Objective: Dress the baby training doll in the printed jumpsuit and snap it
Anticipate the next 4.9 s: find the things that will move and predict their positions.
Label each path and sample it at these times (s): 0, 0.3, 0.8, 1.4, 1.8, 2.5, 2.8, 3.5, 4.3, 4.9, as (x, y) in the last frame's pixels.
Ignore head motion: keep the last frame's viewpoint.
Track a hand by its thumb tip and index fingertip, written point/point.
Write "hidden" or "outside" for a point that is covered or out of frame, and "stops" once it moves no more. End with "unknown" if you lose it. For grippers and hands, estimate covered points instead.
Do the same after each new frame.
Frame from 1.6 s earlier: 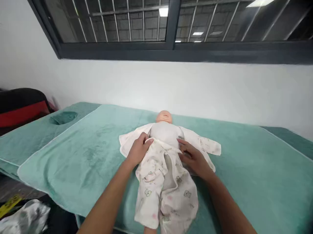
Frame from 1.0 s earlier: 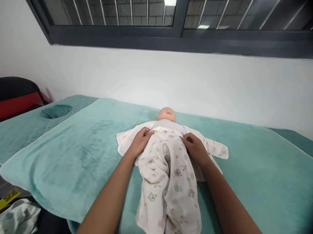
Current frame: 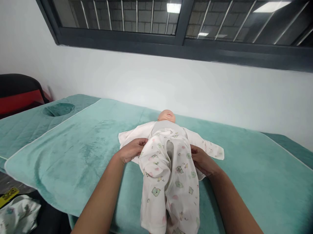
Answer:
printed baby pants: (169, 177) (168, 176) (170, 175) (168, 179) (169, 180) (164, 168) (164, 168) (165, 171) (165, 175) (165, 190)
left hand: (149, 150)/(152, 146) (151, 148)/(152, 146) (154, 142)/(149, 143) (150, 139)/(152, 136) (154, 140)/(151, 141) (155, 126)/(155, 127) (156, 127)/(157, 129) (148, 131)/(151, 129) outside/(147, 223) outside
right hand: (183, 156)/(178, 148) (183, 152)/(180, 147) (180, 148)/(180, 143) (182, 148)/(181, 143) (183, 142)/(182, 143) (177, 128)/(178, 130) (177, 129)/(177, 132) (181, 148)/(180, 142) outside outside

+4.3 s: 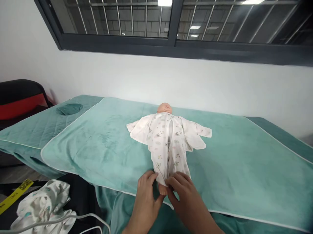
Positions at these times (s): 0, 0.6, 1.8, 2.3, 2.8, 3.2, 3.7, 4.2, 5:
printed baby pants: (168, 148) (169, 155) (168, 153) (168, 154) (168, 154) (166, 146) (166, 145) (167, 147) (167, 150)
left hand: (159, 192)/(158, 175) (155, 198)/(155, 202) (154, 198)/(156, 198) (144, 190)/(147, 188) (167, 115)/(166, 114) (164, 115)/(162, 116) (158, 113)/(157, 114) (157, 115)/(159, 115) (176, 193)/(181, 183)
right hand: (170, 186)/(169, 191) (178, 201)/(173, 202) unknown

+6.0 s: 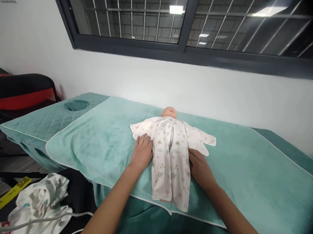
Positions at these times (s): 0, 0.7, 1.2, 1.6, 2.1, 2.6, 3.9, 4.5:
printed long-sleeve baby top: (191, 136) (191, 136) (191, 136) (192, 139) (190, 140) (182, 128) (168, 132) (173, 131)
left hand: (150, 149)/(154, 143) (154, 146)/(156, 148) (154, 149)/(159, 147) (156, 152)/(158, 151) (149, 141)/(152, 140) (142, 139)/(143, 134) (142, 137)/(144, 135) (149, 131)/(151, 130)
right hand: (189, 159)/(183, 152) (187, 157)/(183, 157) (192, 163)/(187, 161) (196, 144)/(199, 145) (195, 141)/(201, 144) (176, 139)/(175, 140) unknown

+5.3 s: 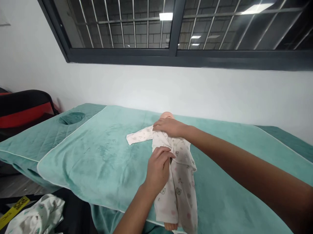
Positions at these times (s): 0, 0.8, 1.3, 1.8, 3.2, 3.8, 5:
left hand: (167, 156)/(176, 158) (168, 162)/(176, 164) (163, 150)/(166, 149) (169, 121)/(170, 123) (170, 120)/(169, 121) (170, 123)/(169, 120) (169, 123)/(173, 123)
right hand: (164, 129)/(158, 132) (178, 129)/(176, 130) (178, 133)/(180, 135) unknown

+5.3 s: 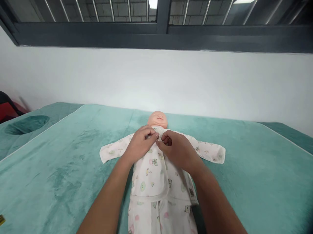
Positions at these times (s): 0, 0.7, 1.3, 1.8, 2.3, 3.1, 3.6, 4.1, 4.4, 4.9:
left hand: (157, 133)/(157, 140) (161, 135)/(160, 142) (162, 135)/(158, 143) (163, 138)/(159, 144) (161, 138)/(158, 142) (159, 138)/(162, 138) (161, 154)/(159, 154) (162, 158)/(158, 159) (164, 159)/(160, 160) (164, 158)/(161, 162)
right hand: (160, 141)/(167, 147) (166, 133)/(167, 139) (166, 135)/(165, 139) (163, 141)/(163, 138) (163, 141)/(164, 138) (164, 135)/(167, 142) (162, 153)/(172, 161) (168, 156)/(171, 160) (166, 156)/(172, 165) (166, 155)/(171, 163)

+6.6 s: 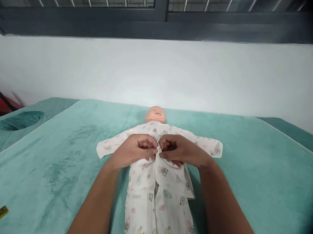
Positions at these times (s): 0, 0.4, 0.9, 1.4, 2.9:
printed long-sleeve baby top: (158, 161) (158, 161) (157, 161) (158, 162) (156, 169)
left hand: (158, 150)/(157, 150) (157, 150)/(156, 148) (154, 151)/(153, 148) (156, 152)/(156, 149) (150, 223)/(155, 196)
right hand: (162, 156)/(165, 153) (160, 154)/(163, 154) (159, 156)/(164, 152) (161, 159)/(164, 155) (185, 231)/(176, 203)

